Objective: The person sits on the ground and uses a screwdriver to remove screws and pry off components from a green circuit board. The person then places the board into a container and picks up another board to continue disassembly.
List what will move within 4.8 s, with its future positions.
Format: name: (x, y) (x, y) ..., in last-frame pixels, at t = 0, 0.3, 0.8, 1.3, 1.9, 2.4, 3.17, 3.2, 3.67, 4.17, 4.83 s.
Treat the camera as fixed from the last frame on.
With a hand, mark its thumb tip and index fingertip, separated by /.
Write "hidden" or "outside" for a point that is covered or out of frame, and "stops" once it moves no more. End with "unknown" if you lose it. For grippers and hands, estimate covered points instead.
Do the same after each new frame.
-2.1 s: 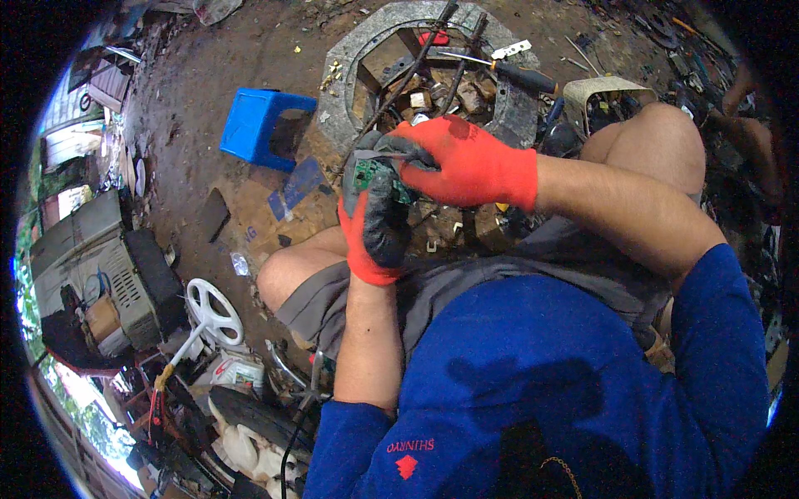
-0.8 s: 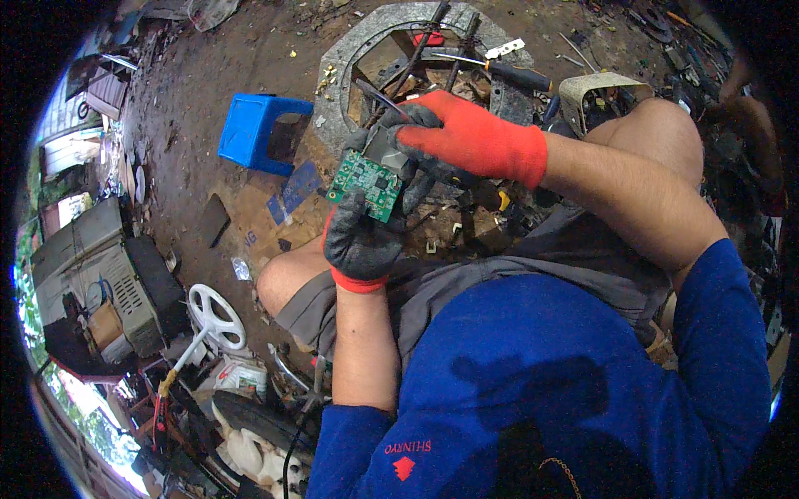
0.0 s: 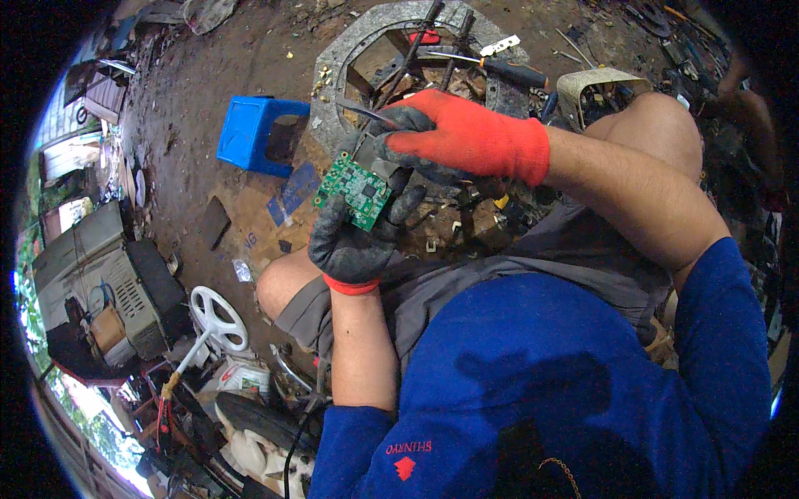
square green circuit board: (353, 192) (355, 191) (355, 190) (357, 188) (378, 200) (386, 208) (396, 218) (396, 216) (378, 188) (385, 204) (354, 186)
flathead screwdriver with dark red handle: (388, 121) (390, 121) (389, 120) (390, 118) (397, 157) (400, 190) (400, 148) (401, 151) (401, 136) (399, 130) (397, 123)
small silver metal shield: (377, 156) (378, 156) (377, 154) (377, 151) hidden hidden (401, 179) (401, 179) (396, 171) (391, 164) (380, 151)
left hand: (331, 200)/(359, 149) (332, 203)/(361, 150) (341, 205)/(360, 145) (342, 207)/(355, 140) (372, 211)/(396, 169) (403, 203)/(408, 171) (397, 225)/(408, 200) (396, 220)/(409, 195) (391, 189)/(402, 160) (379, 199)/(404, 177) (376, 181)/(354, 156)
right hand: (392, 151)/(384, 126) (393, 148)/(384, 123) (390, 146)/(386, 133) (389, 145)/(384, 128) (406, 171)/(380, 140) (425, 188)/(392, 170) (413, 179)/(395, 158) (413, 180)/(393, 159) (399, 162)/(388, 147) (405, 159)/(398, 145) (397, 155)/(391, 149)

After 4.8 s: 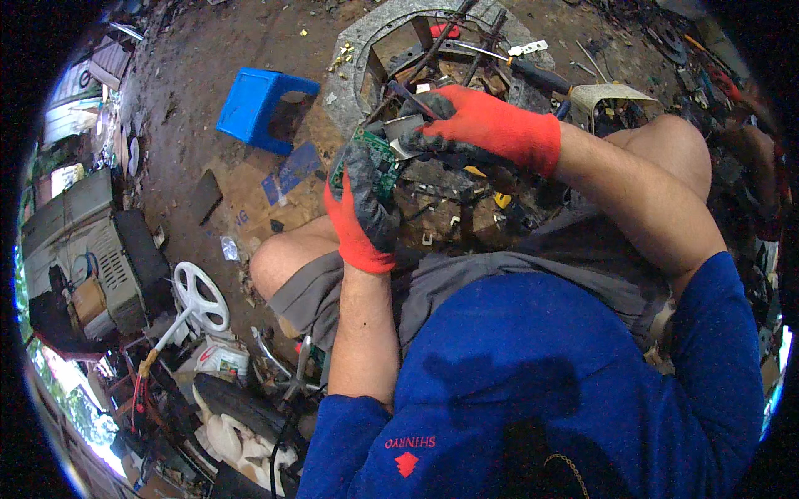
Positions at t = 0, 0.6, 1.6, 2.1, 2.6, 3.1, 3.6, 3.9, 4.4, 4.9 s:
square green circuit board: (372, 166) (376, 171) (381, 175) (361, 176) (358, 173) (361, 172) (345, 171) (349, 174) (346, 171) (354, 171)
flathead screwdriver with dark red handle: (424, 107) (426, 108) (433, 111) (431, 116) (432, 181) (431, 186) (438, 142) (433, 129) (439, 134) (433, 165)
small silver metal shield: (403, 133) (407, 148) (413, 153) (411, 145) (410, 151) (409, 157) (409, 164) (404, 147) (390, 145) (400, 151)
left hand: (396, 163)/(375, 135) (368, 159)/(368, 141) (364, 158)/(371, 143) (360, 176)/(360, 134) (393, 175)/(361, 131) (337, 158)/(351, 127) (288, 164)/(333, 124) (364, 164)/(356, 136) (374, 161)/(366, 140) (382, 164)/(378, 143)
right hand: (423, 139)/(414, 132) (427, 152)/(413, 147) (436, 167)/(419, 160) (421, 141)/(411, 130) (423, 187)/(392, 160) (424, 191)/(395, 164) (422, 168)/(399, 142) (421, 157)/(393, 124) (414, 152)/(394, 125) (422, 176)/(397, 130)

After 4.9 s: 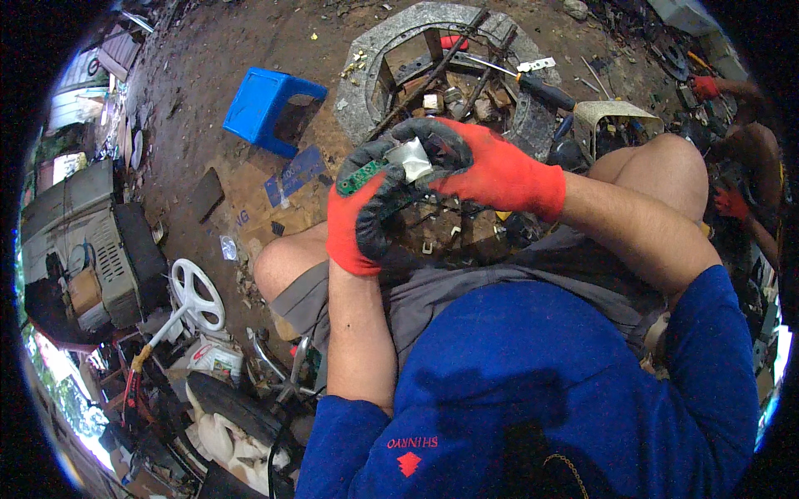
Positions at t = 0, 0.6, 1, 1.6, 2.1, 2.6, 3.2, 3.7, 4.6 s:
square green circuit board: (365, 177) (373, 178) (379, 185) (396, 193) (399, 189) (391, 194) (411, 197) (422, 212) (375, 196)
flathead screwdriver with dark red handle: (442, 175) (443, 183) (449, 189) hidden hidden hidden hidden hidden hidden
small silver metal shield: (411, 160) (417, 168) (421, 177) (448, 181) (436, 163) (436, 177) (440, 181) (439, 184) (425, 161)
left hand: (393, 172)/(390, 151) (402, 173)/(396, 156) (408, 176)/(404, 162) (413, 172)/(433, 165) (418, 179)/(418, 159) (415, 186)/(421, 171) (421, 184)/(423, 170) (423, 187)/(439, 172) (398, 195)/(388, 172)
right hand: (431, 185)/(409, 139) (433, 193)/(409, 148) (435, 200)/(412, 161) (457, 190)/(436, 155) (454, 165)/(449, 161) (454, 183)/(438, 156) (441, 196)/(436, 154) (448, 190)/(430, 155) (435, 201)/(428, 173)

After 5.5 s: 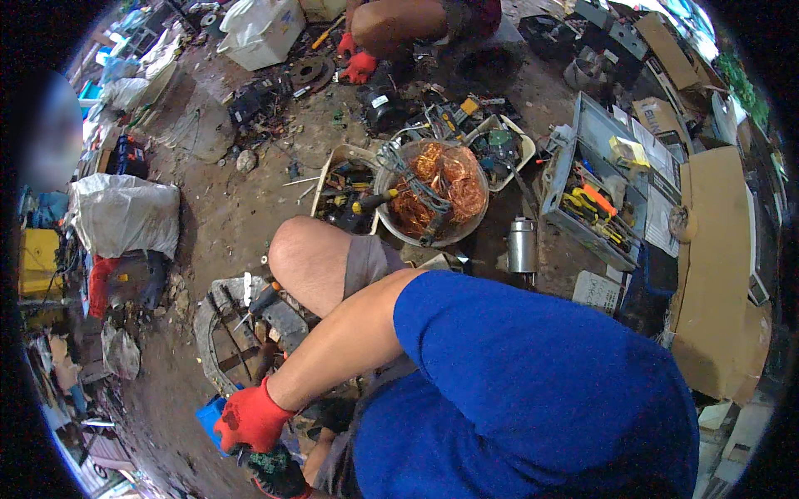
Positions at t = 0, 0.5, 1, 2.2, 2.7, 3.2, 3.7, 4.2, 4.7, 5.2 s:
square green circuit board: (268, 464) (252, 463) (256, 433) (261, 433) (236, 449) (249, 423) (247, 417) (240, 415) (239, 388) (239, 400)
flathead screwdriver with dark red handle: hidden hidden hidden (418, 328) (211, 422) (245, 398) (236, 412) (240, 467) (235, 475) (252, 418)
left hand: (267, 447)/(257, 439) (231, 454)/(230, 430) (231, 447)/(229, 425) (236, 445)/(234, 420) (227, 464)/(212, 445) (237, 429)/(239, 405) (242, 417)/(242, 397) (235, 463)/(231, 455) (232, 476)/(226, 467) (262, 414)/(257, 405)
right hand: (260, 451)/(239, 450) (244, 451)/(225, 441) (138, 403)/(103, 356) (455, 302)/(398, 289) (208, 416)/(200, 411) (216, 383)/(238, 393) (239, 401)/(234, 397) (237, 401)/(233, 397) (236, 377)/(236, 363) (296, 420)/(277, 397)

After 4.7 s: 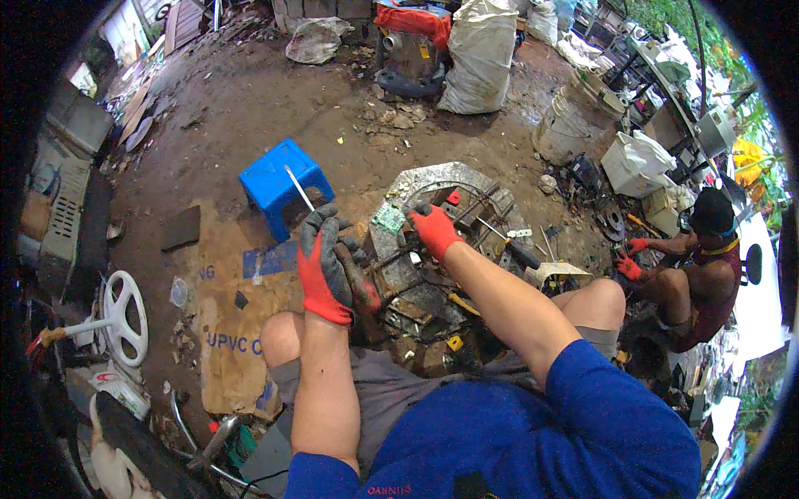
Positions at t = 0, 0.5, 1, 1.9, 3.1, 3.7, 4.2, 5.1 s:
flathead screwdriver with dark red handle: (325, 230) (423, 258) (441, 233) (442, 216) (506, 237) (467, 218) (453, 202) (463, 222)
left hand: (328, 226)/(330, 213) (439, 273)/(439, 263) (454, 257)/(453, 254) (443, 229)/(438, 223) (505, 257)/(493, 247) (477, 221)/(465, 204) (461, 211)/(454, 185) (466, 236)/(464, 206)
right hand: (407, 216)/(414, 213) (439, 314)/(441, 282) (453, 287)/(461, 267) (500, 352)/(495, 354) (489, 391)/(493, 392) (500, 329)/(506, 322) (492, 328)/(501, 320) (497, 352)/(504, 350)

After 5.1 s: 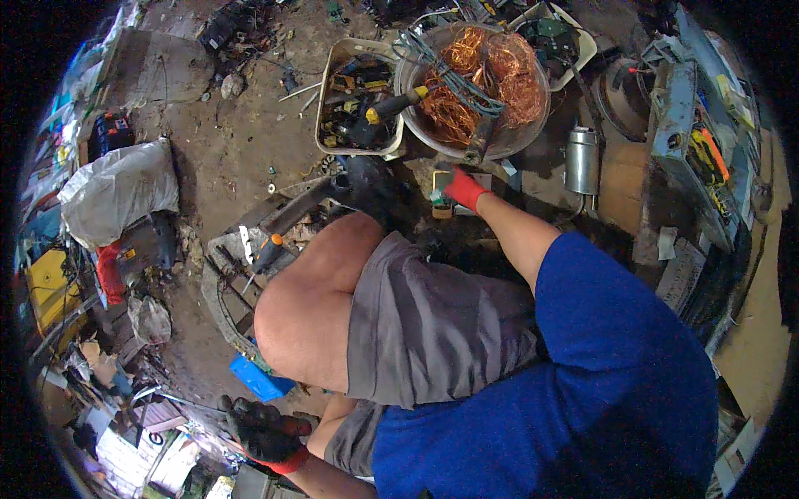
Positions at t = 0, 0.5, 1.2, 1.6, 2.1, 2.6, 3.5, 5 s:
flathead screwdriver with dark red handle: (237, 415) (240, 428) (229, 409) (263, 411) (287, 397) (295, 347) hidden (360, 393)
small green circuit board with white connectors: (439, 197) (428, 184) (411, 167) (434, 201) (337, 158) (286, 372) (344, 398) (288, 345)
long dark electronic panel: hidden hidden hidden (417, 175) (296, 83) (247, 333) (306, 388) (328, 400)
left hand: (246, 418)/(225, 398) (256, 433)/(241, 420) (241, 418)/(228, 400) (272, 406)/(269, 395) (292, 388)/(272, 384) (305, 356)/(286, 349) (279, 406)/(269, 381) (319, 412)/(314, 405)
right hand: (440, 189)/(444, 168) (408, 192)/(409, 175) (434, 176)/(441, 166) (432, 182)/(430, 190) (331, 115)/(335, 93) (264, 332)/(265, 321) (327, 374)/(319, 367) (323, 373)/(316, 365)

